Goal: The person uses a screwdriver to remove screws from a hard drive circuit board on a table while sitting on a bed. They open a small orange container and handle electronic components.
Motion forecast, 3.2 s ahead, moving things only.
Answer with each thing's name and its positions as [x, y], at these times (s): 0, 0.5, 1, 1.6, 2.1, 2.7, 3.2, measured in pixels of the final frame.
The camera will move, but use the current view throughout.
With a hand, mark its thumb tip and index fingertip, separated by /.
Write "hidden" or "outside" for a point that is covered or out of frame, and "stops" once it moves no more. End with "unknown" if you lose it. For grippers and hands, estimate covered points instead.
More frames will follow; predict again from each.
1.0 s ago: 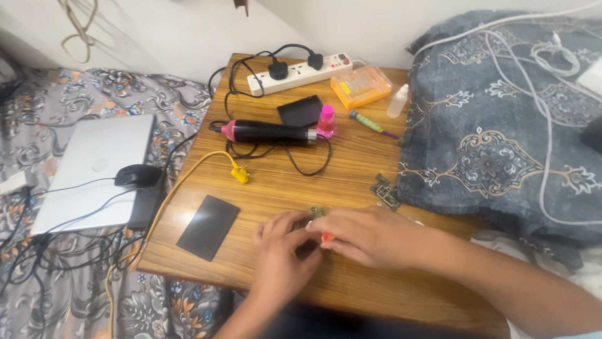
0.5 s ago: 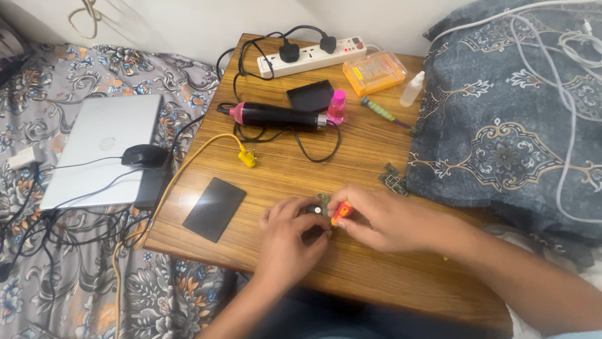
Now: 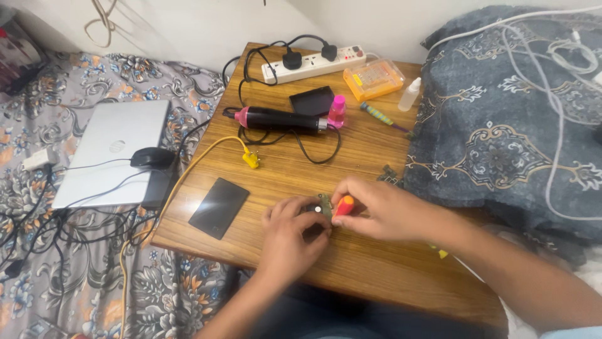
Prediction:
red and orange screwdriver: [344, 206] [379, 171] [396, 173] [364, 211] [373, 216] stops
left hand: [325, 237]/[325, 226] [327, 238]/[325, 230] [326, 239]/[325, 230] [319, 231]/[320, 219] [318, 228]/[319, 217] [317, 227]/[315, 215] [317, 229]/[314, 217]
right hand: [338, 226]/[339, 204] [395, 165]/[403, 163] [404, 180]/[396, 168] [363, 220]/[363, 204] [392, 88]/[372, 51] [403, 93]/[391, 59] [382, 69]/[368, 18]

